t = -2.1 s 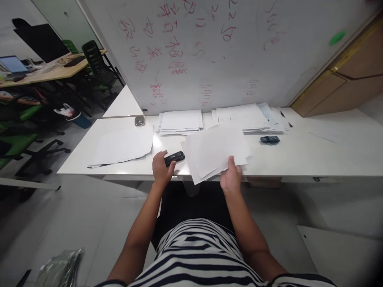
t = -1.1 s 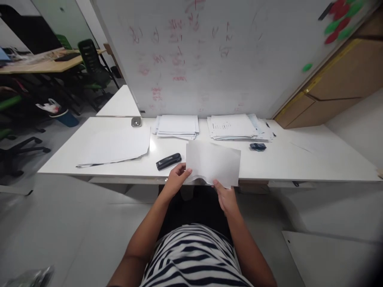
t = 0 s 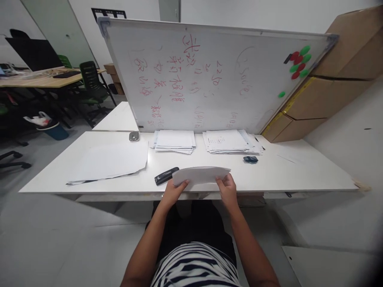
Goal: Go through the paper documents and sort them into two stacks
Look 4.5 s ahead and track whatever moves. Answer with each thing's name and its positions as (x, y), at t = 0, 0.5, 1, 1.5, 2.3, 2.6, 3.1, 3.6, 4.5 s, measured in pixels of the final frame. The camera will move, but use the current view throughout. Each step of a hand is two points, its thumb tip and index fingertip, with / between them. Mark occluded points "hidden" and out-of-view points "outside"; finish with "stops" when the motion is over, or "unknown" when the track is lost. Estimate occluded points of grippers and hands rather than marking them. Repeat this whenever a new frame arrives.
black stapler: (166, 175) (166, 175) (171, 175) (171, 175) (177, 174) stops
blank white paper sheets: (201, 175) (209, 177) (204, 175) (203, 175) (202, 178) (202, 177) (202, 177) (202, 176) (219, 166)
left hand: (188, 181)/(188, 178) (191, 182)/(192, 178) (171, 169)/(171, 173) (170, 168)/(169, 175) (178, 168)/(178, 171) (182, 153)/(181, 154) (187, 159)/(184, 157) (188, 159)/(185, 158) (176, 177)/(174, 169)
right hand: (218, 176)/(218, 172) (221, 181)/(223, 183) (221, 174)/(221, 172) (220, 175)/(221, 171) (217, 176)/(216, 173) (217, 177)/(214, 172) (217, 175)/(217, 172) (217, 175)/(217, 173) (232, 170)/(233, 169)

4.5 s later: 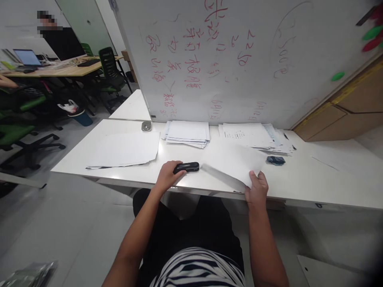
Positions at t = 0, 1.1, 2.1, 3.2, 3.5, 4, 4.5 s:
blank white paper sheets: (235, 166) (202, 130) (191, 130) stops
right hand: (249, 171)/(251, 169) (213, 136)/(215, 133) (230, 145)/(233, 139) (233, 143)/(232, 144) (232, 143)/(231, 144) (235, 141)/(232, 142) (262, 154)/(258, 148)

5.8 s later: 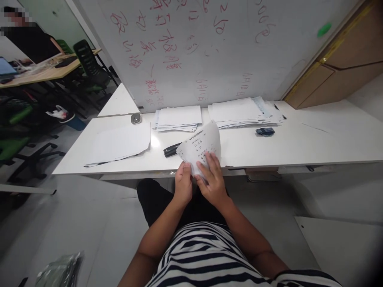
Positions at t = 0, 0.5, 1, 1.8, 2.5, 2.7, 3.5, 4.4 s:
white paper sheets with printed text: (202, 147) (193, 170) (203, 159) (201, 155) (213, 167) (212, 167) (213, 168) (215, 168)
left hand: (188, 162)/(193, 166) (173, 170)/(175, 169) (179, 163)/(166, 157) (183, 165)/(179, 160) (176, 150)/(174, 147) (176, 151)/(174, 147) (175, 152)/(175, 149) (178, 153)/(178, 150)
right hand: (197, 175)/(197, 161) (208, 177)/(219, 163) (215, 175)/(216, 168) (216, 163)/(215, 160) (228, 171)/(228, 167) (227, 171)/(227, 167) (230, 169)/(229, 166) (231, 170)/(230, 167)

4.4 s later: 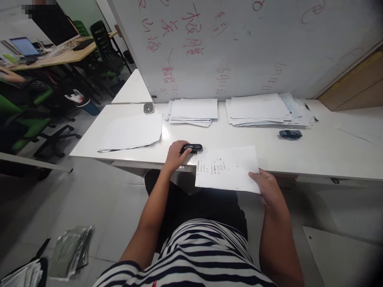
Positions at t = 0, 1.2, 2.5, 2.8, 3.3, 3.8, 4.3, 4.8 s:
black stapler: (190, 148) (191, 149) (188, 146) (182, 146) (186, 147) (190, 145) stops
white paper sheets with printed text: (227, 168) (226, 170) (240, 164) (222, 141) (194, 110) stops
left hand: (190, 149)/(190, 145) (191, 138)/(190, 142) (192, 148)/(190, 142) stops
right hand: (247, 173)/(246, 169) (246, 174)/(243, 171) (264, 170)/(264, 166) (239, 146)/(239, 143) (227, 112)/(227, 102) (236, 120)/(240, 115) (237, 118)/(240, 115) (241, 115)/(238, 115)

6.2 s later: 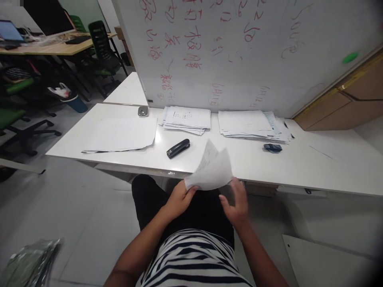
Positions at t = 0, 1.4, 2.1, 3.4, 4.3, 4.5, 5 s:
blank white paper sheets: (211, 170) (209, 162) (217, 160) (217, 162) stops
left hand: (196, 185)/(201, 183) (186, 161)/(184, 160) (182, 147)/(179, 147) (182, 150)/(181, 147) stops
right hand: (219, 194)/(230, 182) (223, 174)/(224, 171) (233, 167)/(231, 166) (233, 164)/(233, 164) (233, 164)/(232, 164) stops

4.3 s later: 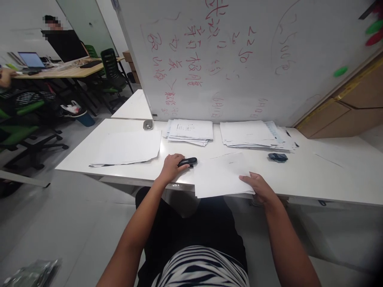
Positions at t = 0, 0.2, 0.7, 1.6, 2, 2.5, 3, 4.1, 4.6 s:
blank white paper sheets: (223, 175) (222, 175) (222, 176) (221, 176) (222, 176) (243, 163) (196, 130) stops
left hand: (189, 165)/(187, 160) (189, 165)/(187, 159) (188, 165)/(187, 159) (192, 153)/(189, 151) (193, 154)/(192, 152) (190, 151)/(188, 152) (189, 150)/(186, 152) (187, 144)/(182, 139) (187, 144)/(183, 141)
right hand: (239, 176)/(238, 176) (239, 176)/(238, 176) (238, 175)/(235, 175) (239, 178)/(235, 175) (239, 177)/(237, 176) (256, 169)/(255, 165) (211, 127)/(212, 123) (233, 139)/(235, 136) (234, 138)/(234, 138)

